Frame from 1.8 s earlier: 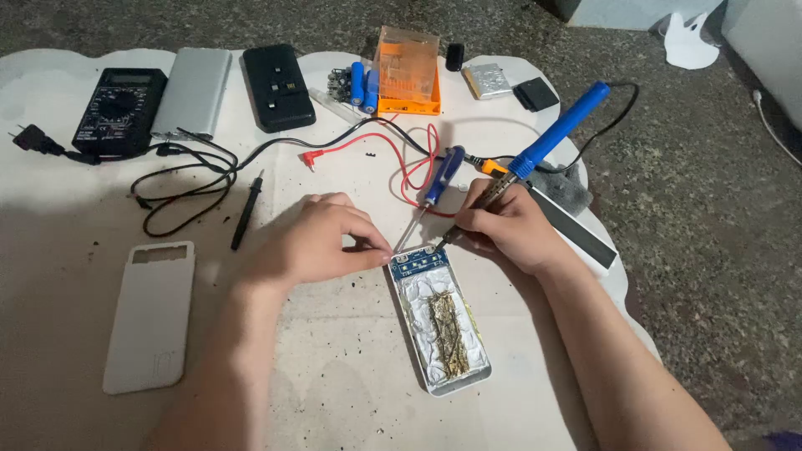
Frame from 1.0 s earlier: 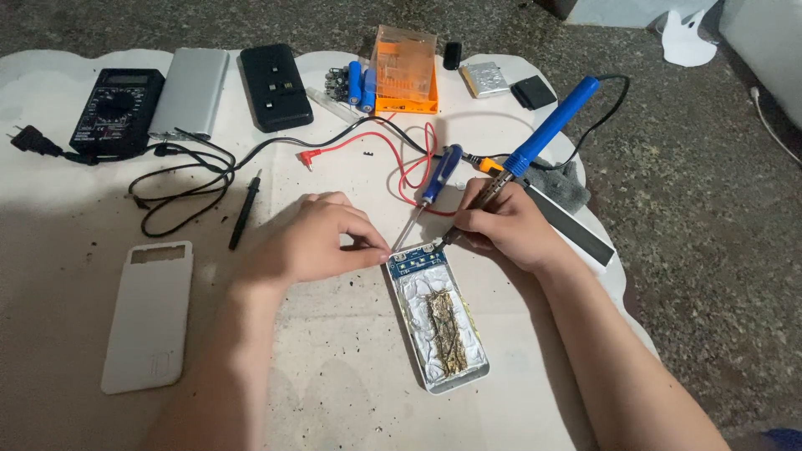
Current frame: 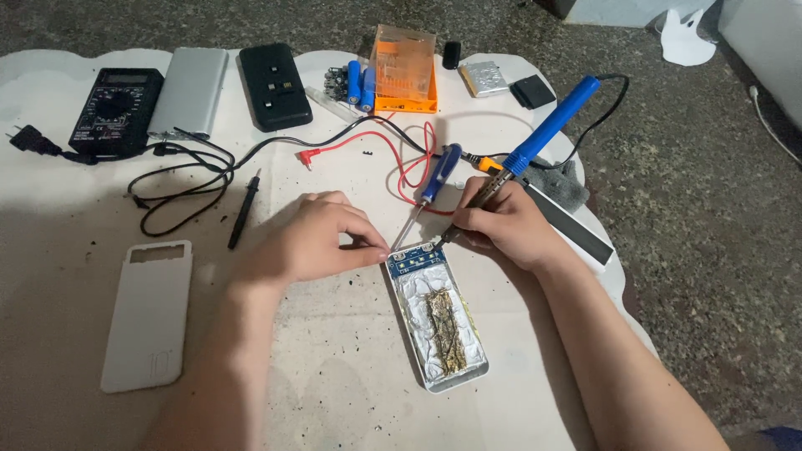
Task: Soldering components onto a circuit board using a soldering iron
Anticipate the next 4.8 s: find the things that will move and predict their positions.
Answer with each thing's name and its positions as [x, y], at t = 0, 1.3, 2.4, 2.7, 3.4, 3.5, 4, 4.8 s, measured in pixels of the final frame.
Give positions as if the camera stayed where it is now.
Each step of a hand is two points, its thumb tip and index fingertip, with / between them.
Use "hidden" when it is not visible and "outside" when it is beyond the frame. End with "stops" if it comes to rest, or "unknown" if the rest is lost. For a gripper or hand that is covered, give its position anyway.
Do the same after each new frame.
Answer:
blue-handled soldering iron: [516, 163] [516, 163] [528, 172] [536, 172] [524, 175] stops
right hand: [449, 222]/[459, 226] [448, 222]/[459, 227] [539, 155]/[515, 161] [544, 142]/[545, 141] [532, 144]/[543, 140] [531, 147]/[542, 144] [531, 147]/[543, 143] [532, 150]/[542, 157]

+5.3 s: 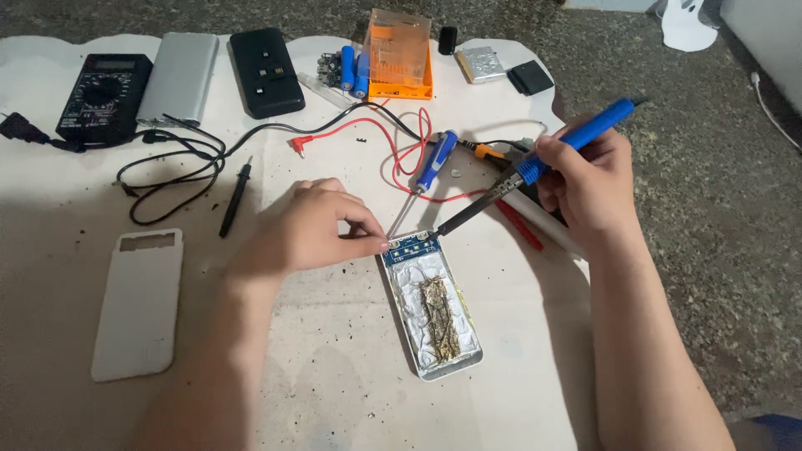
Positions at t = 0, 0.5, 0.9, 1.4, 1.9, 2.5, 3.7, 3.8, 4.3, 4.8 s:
right hand: [538, 145]/[550, 155] [545, 138]/[558, 148] [540, 140]/[553, 149] [541, 141]/[554, 152] [543, 140]/[555, 151] [540, 142]/[557, 150] [543, 141]/[555, 148] [542, 144]/[555, 151] [541, 144]/[556, 152] [553, 146]/[570, 150]

